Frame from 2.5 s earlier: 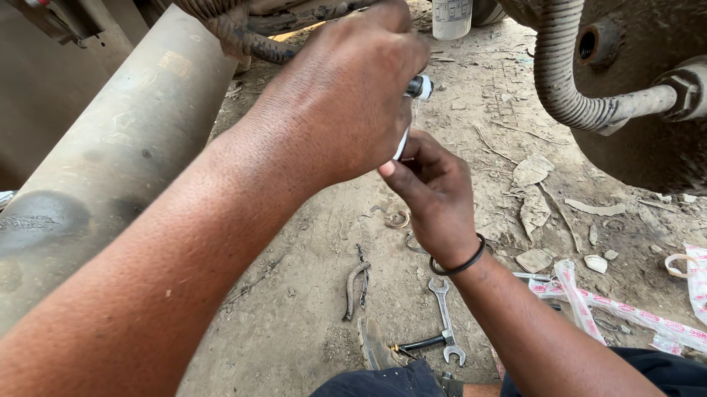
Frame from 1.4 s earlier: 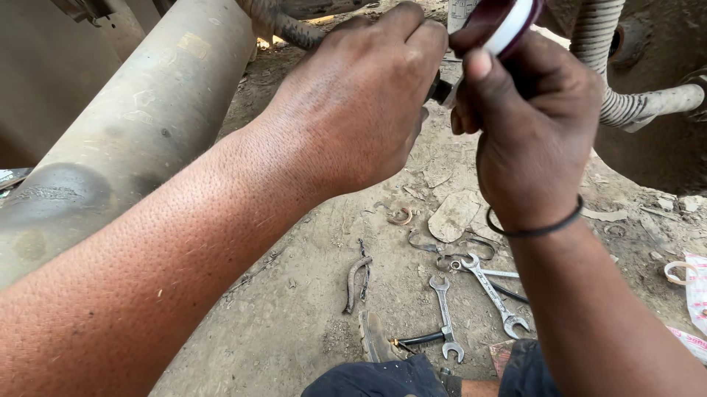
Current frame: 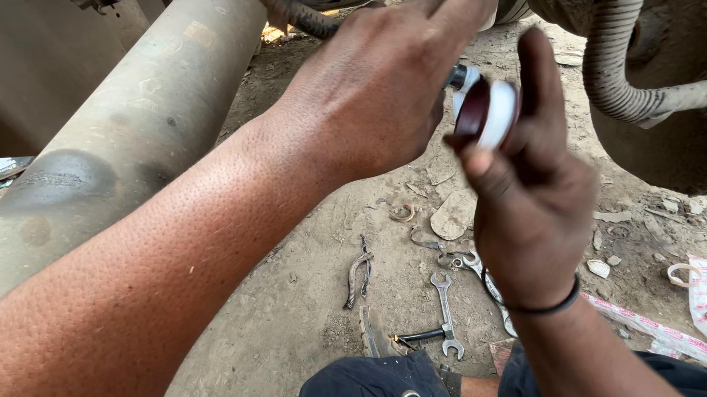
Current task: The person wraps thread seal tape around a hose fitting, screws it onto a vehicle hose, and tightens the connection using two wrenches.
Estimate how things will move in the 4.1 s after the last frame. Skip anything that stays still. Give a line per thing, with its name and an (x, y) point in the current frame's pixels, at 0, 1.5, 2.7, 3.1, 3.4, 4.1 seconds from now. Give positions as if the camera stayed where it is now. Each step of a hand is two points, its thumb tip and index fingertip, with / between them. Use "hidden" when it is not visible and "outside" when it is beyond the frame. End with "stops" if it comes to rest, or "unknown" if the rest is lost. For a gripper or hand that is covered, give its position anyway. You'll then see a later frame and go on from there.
maroon spool of white thread seal tape: (487, 115) (452, 153) (516, 5) (513, 7) (489, 52) (448, 130)
left hand: (422, 71)/outside (446, 119)/(463, 71) (439, 73)/(481, 4) (448, 74)/(483, 8) (432, 77)/(482, 13) (450, 112)/(448, 82)
right hand: (483, 154)/(465, 112) (466, 175)/(440, 144) (528, 25)/outside (506, 15)/(479, 9) (475, 55)/(455, 63) (457, 152)/(435, 125)

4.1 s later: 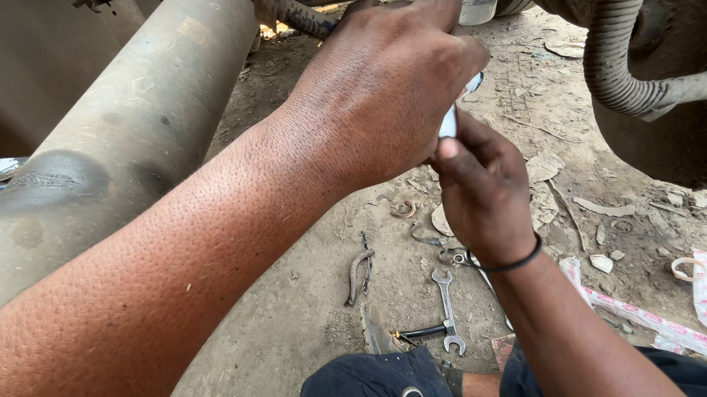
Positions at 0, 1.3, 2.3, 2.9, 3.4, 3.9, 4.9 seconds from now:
maroon spool of white thread seal tape: (447, 125) (515, 23) (462, 117) (454, 137) (497, 104) (541, 13) (457, 122)
left hand: (449, 106)/(447, 75) (440, 72)/outside (452, 94)/(478, 72) (453, 108)/(468, 61) (444, 84)/(447, 62) (440, 76)/(482, 12) (454, 96)/(466, 68)
right hand: (457, 148)/(434, 120) (500, 55)/(481, 60) (465, 111)/(439, 97) (472, 155)/(442, 132) (476, 152)/(478, 102) (499, 55)/(500, 36) (435, 150)/(424, 119)

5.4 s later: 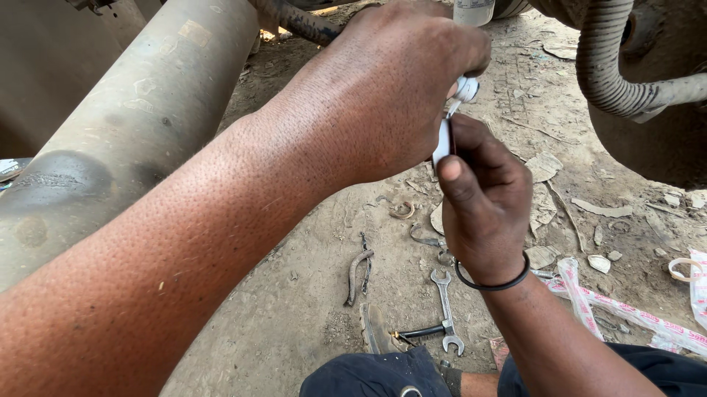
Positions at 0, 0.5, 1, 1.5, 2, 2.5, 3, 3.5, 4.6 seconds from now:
maroon spool of white thread seal tape: (443, 143) (459, 126) (507, 43) (501, 48) (467, 113) (444, 145) (455, 136) (541, 16) (454, 118)
dark rubber hose with metal end fitting: (312, 28) (308, 18) (295, 14) (307, 22) (307, 20) (310, 21) (300, 15) (302, 14) (305, 22)
left hand: (434, 99)/(461, 68) (458, 80)/(463, 50) (452, 47)/(484, 17) (466, 84)/(501, 47) (453, 98)/(468, 74) (453, 100)/(471, 74) (450, 98)/(474, 51) (441, 70)/(462, 38) (446, 87)/(459, 66)
right hand: (449, 161)/(437, 126) (460, 148)/(457, 125) (497, 89)/(498, 81) (501, 60)/(498, 83) (485, 105)/(453, 75) (419, 173)/(420, 147) (433, 173)/(435, 129) (503, 39)/(494, 40) (448, 126)/(427, 129)

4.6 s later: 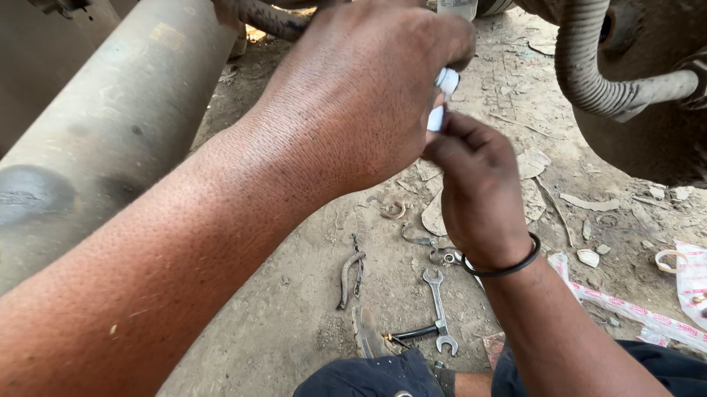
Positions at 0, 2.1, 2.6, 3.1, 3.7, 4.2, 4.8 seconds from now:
maroon spool of white thread seal tape: (436, 119) (486, 335) stops
threaded steel hex adapter: hidden hidden (435, 367) (429, 295) (443, 320) (428, 326) (422, 299)
right hand: (432, 127)/(412, 130) (440, 366)/(419, 354) (438, 368)/(433, 359) (443, 298)/(425, 289) (460, 315)/(429, 314) (454, 322)/(414, 302) (444, 297)/(412, 286)

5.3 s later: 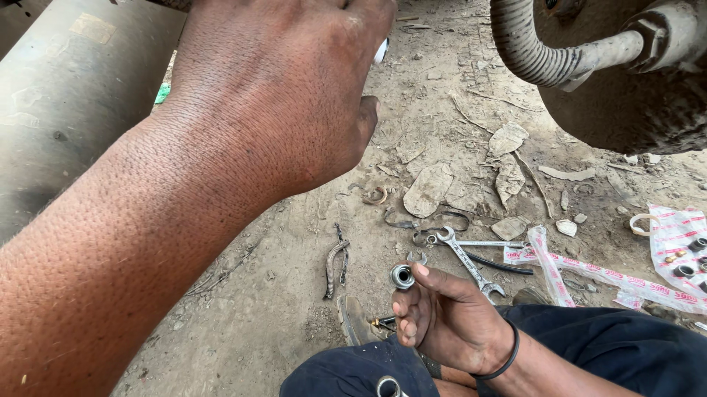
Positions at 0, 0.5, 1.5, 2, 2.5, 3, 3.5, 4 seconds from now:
threaded steel hex adapter: (403, 276) (424, 245) (415, 47) (403, 53) (411, 47) (411, 42) (412, 48) (416, 45)
left hand: (355, 106)/outside (311, 69)/outside (349, 65)/(335, 45) (329, 63)/(327, 49) unknown
right hand: (423, 266)/(411, 283) (440, 238)/(421, 224) (410, 72)/(423, 31) (396, 77)/(402, 35) (398, 74)/(403, 29) (400, 71)/(407, 21) (401, 79)/(404, 26) (404, 76)/(409, 22)

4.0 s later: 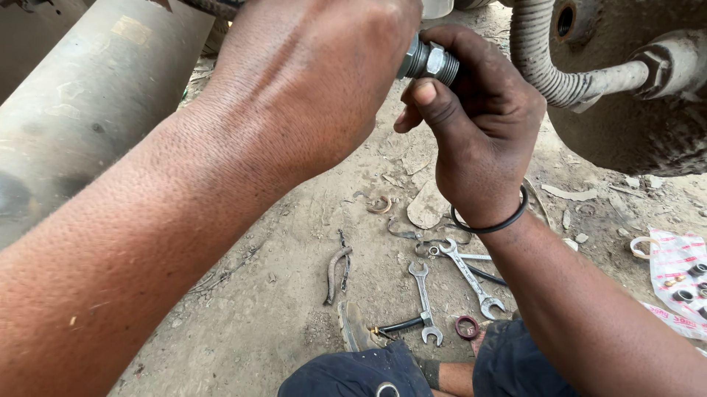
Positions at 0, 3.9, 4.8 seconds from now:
right hand: (423, 90)/(429, 40) (414, 77)/(417, 39) (410, 75)/(412, 38)

